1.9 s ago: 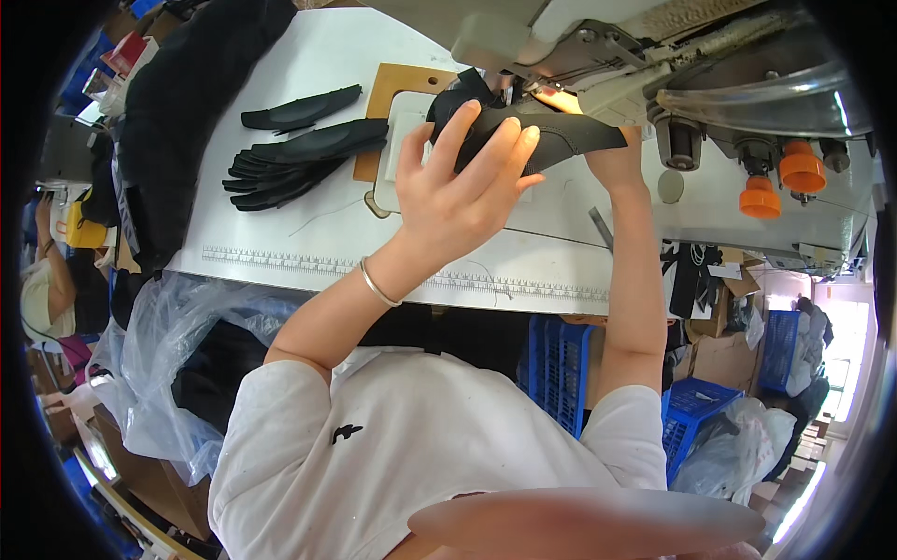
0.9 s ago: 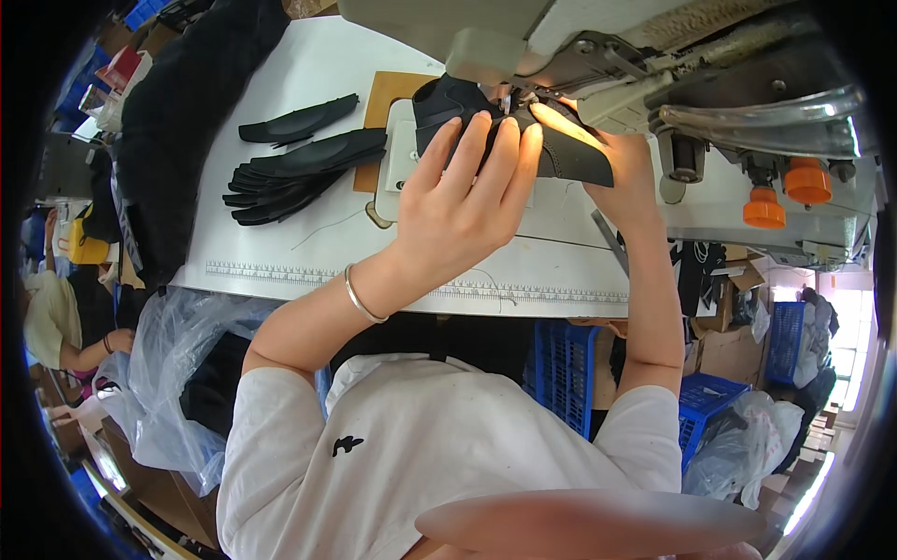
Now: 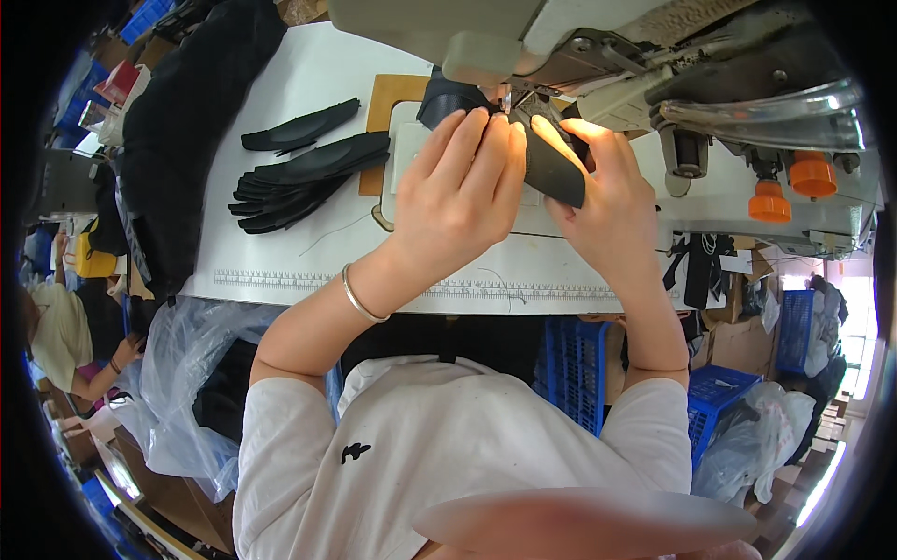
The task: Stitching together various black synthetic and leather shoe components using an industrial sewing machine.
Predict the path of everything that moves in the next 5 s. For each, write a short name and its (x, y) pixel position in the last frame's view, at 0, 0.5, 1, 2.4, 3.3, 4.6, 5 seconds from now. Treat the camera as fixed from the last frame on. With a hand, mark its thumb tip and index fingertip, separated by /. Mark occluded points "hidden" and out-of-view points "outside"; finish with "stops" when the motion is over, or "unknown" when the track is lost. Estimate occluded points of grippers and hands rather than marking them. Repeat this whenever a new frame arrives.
black shoe upper: (521, 133) (519, 148) (510, 168) (510, 168) (517, 170) (531, 124) (526, 108)
left hand: (495, 164)/(504, 136) (488, 170)/(502, 138) (458, 153)/(491, 126) (466, 149)/(484, 137) (459, 138)/(478, 122) (452, 128)/(475, 116) (466, 135)/(489, 117)
right hand: (557, 188)/(543, 138) (548, 186)/(535, 132) (520, 222)/(523, 164) (530, 186)/(537, 152) (535, 154)/(536, 135) (527, 185)/(524, 127) (561, 155)/(537, 103)

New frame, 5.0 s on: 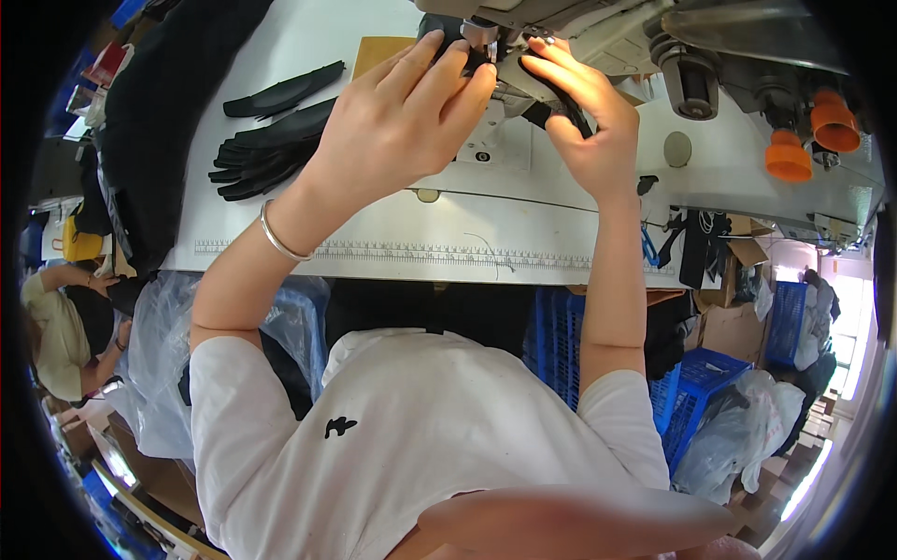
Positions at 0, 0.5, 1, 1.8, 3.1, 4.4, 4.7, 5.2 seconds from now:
black shoe upper: (516, 63) (520, 60) (478, 41) (452, 15) (314, 180) (302, 255) (304, 267) (301, 286)
left hand: (450, 90)/(474, 70) (438, 97)/(474, 67) (416, 171)/(408, 181) (416, 34)/outside (160, 372)/(226, 393) (303, 292)/(302, 241) (319, 293)/(312, 240) (326, 315)/(312, 265)
right hand: (554, 115)/(528, 59) (564, 99)/(531, 52) (568, 103)/(544, 50) (489, 6)/outside (388, 224)/(368, 196) (436, 245)/(421, 231) (297, 236)/(309, 218) (301, 284)/(318, 275)

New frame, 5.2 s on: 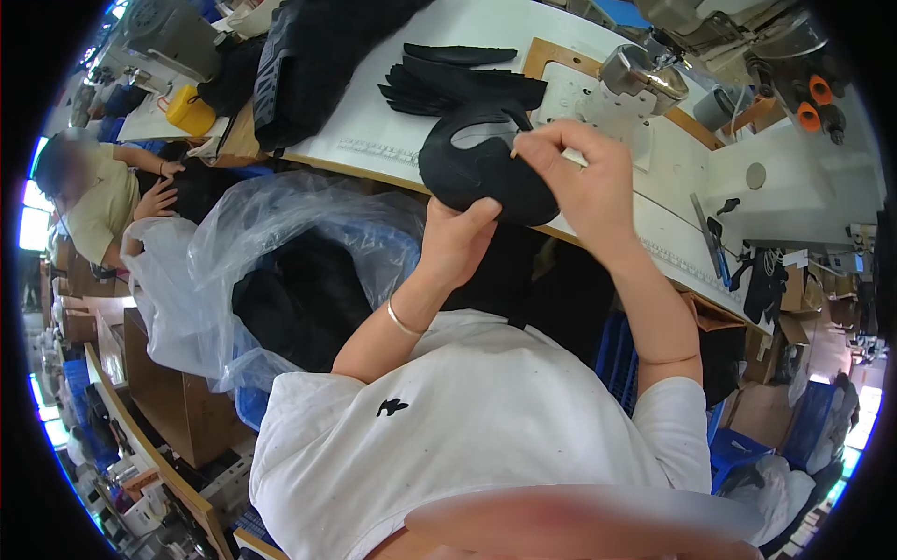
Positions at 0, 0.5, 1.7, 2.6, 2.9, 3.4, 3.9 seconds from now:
black shoe upper: (486, 165) (509, 156) (564, 170) (569, 179) stops
small steel ruler: (706, 234) (696, 207) (663, 251) (643, 226) (641, 228) (645, 234) (636, 239)
left hand: (490, 205)/(487, 164) (500, 187)/(504, 159) (576, 200)/(574, 178) (567, 205)/(578, 179) (564, 208)/(578, 179) (564, 205)/(578, 169) (570, 211)/(583, 171)
right hand: (510, 145)/(514, 154) (697, 220)/(705, 214) (650, 250)/(663, 236) (632, 229)/(644, 223) (630, 229)/(641, 223) (645, 241)/(650, 235) (636, 240)/(643, 239)

